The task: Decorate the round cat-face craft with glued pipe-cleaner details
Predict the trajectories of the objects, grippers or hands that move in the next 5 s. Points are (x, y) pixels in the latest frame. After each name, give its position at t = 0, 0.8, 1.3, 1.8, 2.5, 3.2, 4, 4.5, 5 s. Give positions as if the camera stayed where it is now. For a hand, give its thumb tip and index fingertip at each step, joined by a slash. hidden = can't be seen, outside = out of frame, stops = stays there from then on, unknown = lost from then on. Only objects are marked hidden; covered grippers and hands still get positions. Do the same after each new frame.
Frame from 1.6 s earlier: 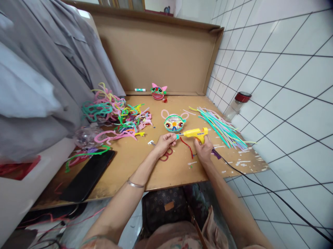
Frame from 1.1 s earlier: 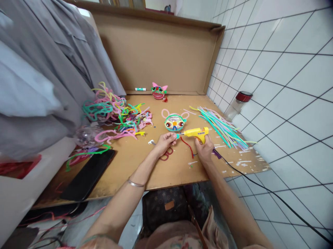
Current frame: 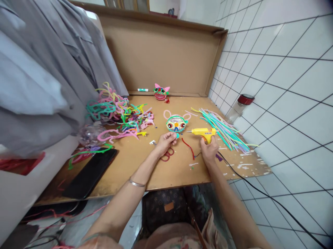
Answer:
small teal pipe-cleaner ball: (177, 136) (159, 124) (160, 121) (162, 122) (164, 123) stops
left hand: (178, 135)/(176, 138) (160, 121)/(158, 125) (161, 121)/(159, 122) (163, 122)/(162, 122) (164, 124)/(164, 123) (166, 123)/(164, 124) stops
right hand: (203, 138)/(206, 138) (206, 135)/(214, 133) (182, 125)/(198, 122) (174, 125)/(192, 117) (175, 126)/(192, 118) (175, 127)/(189, 115) stops

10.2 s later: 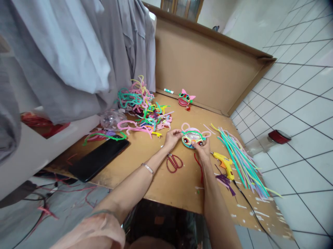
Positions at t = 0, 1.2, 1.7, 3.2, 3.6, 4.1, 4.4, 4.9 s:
left hand: (184, 134)/(182, 133) (191, 137)/(184, 129) (189, 137)/(182, 130) (190, 139)/(183, 130) (194, 143)/(184, 126) (190, 139)/(182, 127) (190, 137)/(182, 127) (189, 135)/(183, 127)
right hand: (192, 141)/(202, 134) (192, 141)/(203, 132) (194, 142)/(201, 133) (201, 143)/(204, 140) (203, 144)/(208, 137) (203, 142)/(207, 137) (204, 139)/(206, 138) (207, 140)/(212, 138)

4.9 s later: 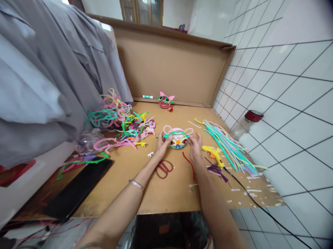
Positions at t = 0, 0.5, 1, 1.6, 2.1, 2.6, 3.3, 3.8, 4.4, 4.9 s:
left hand: (172, 136)/(166, 130) (166, 135)/(163, 130) (163, 138)/(161, 132) (166, 141)/(168, 137) (177, 146)/(181, 139) (177, 146)/(179, 138) (177, 145)/(178, 137) (176, 144)/(177, 137) (175, 143)/(176, 136) (150, 158)/(154, 153)
right hand: (191, 136)/(196, 133) (193, 138)/(202, 130) (200, 142)/(200, 138) (187, 145)/(184, 145) (191, 146)/(189, 147) (186, 148)/(184, 148) (187, 151)/(186, 153) (203, 187)/(205, 193) (199, 228)/(186, 221) (195, 176)/(194, 172)

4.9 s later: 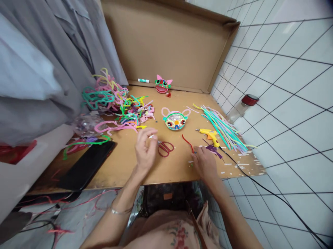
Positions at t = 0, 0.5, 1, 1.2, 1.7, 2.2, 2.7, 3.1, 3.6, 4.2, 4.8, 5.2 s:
red-handled scissors: (164, 147) (163, 144) (165, 149) (164, 149) (159, 147) (154, 144) (157, 147) stops
short red pipe cleaner: (189, 143) (183, 145) (178, 148) (175, 149) (175, 149) (180, 147) (192, 151) (188, 142) (191, 146) (188, 149) (187, 149) (192, 153)
purple tassel: (211, 148) (211, 148) (211, 148) (211, 148) (211, 148) (211, 148) (211, 148) (211, 148) (210, 148) (210, 149) (211, 157) (205, 155)
left hand: (154, 136)/(158, 133) (169, 155)/(173, 150) (172, 165)/(178, 161) (174, 170)/(178, 166) (173, 164)/(174, 156) (176, 157)/(177, 147) (190, 154)/(186, 153) (181, 144)/(181, 146) (183, 146)/(185, 144) (183, 149)/(184, 149) (183, 151)/(183, 150) (187, 153)/(190, 145)
right hand: (194, 153)/(193, 150) (193, 153)/(189, 151) (186, 155)/(183, 153) (184, 156)/(180, 154) (183, 155)/(180, 156) (186, 155)/(182, 152) (194, 154)/(192, 154) (213, 143)/(213, 142) (218, 146)/(220, 147) (211, 151)/(212, 148) (212, 159)/(212, 163) (208, 157)/(206, 162)

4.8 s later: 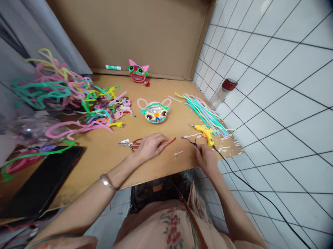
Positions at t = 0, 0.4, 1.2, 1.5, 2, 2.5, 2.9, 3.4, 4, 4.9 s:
short red pipe cleaner: (171, 142) (174, 145) (175, 148) (173, 147) hidden hidden hidden (173, 149) (175, 147) (180, 150)
purple tassel: (196, 145) (190, 145) (179, 142) (179, 146) (179, 146) (181, 150) (178, 150) (178, 153) (185, 145) (192, 135)
purple tassel: (201, 143) (201, 143) (201, 143) (201, 143) (198, 149) (188, 138) (178, 142) (179, 144) (186, 137) (193, 130)
left hand: (167, 144)/(167, 143) (171, 146)/(174, 137) (173, 141)/(173, 142) (173, 147)/(173, 147) (172, 147)/(173, 147) (176, 150)/(177, 150) (175, 147)/(177, 144) (171, 139)/(176, 137) (174, 143)/(171, 150) (172, 147)/(171, 149)
right hand: (197, 147)/(197, 151) (193, 147)/(191, 152) (186, 160)/(178, 157) (177, 158)/(174, 158) (196, 155)/(193, 157) (190, 141)/(188, 143) (181, 141)/(181, 147) (181, 142)/(183, 149) (179, 146)/(179, 151) (196, 131)/(193, 136)

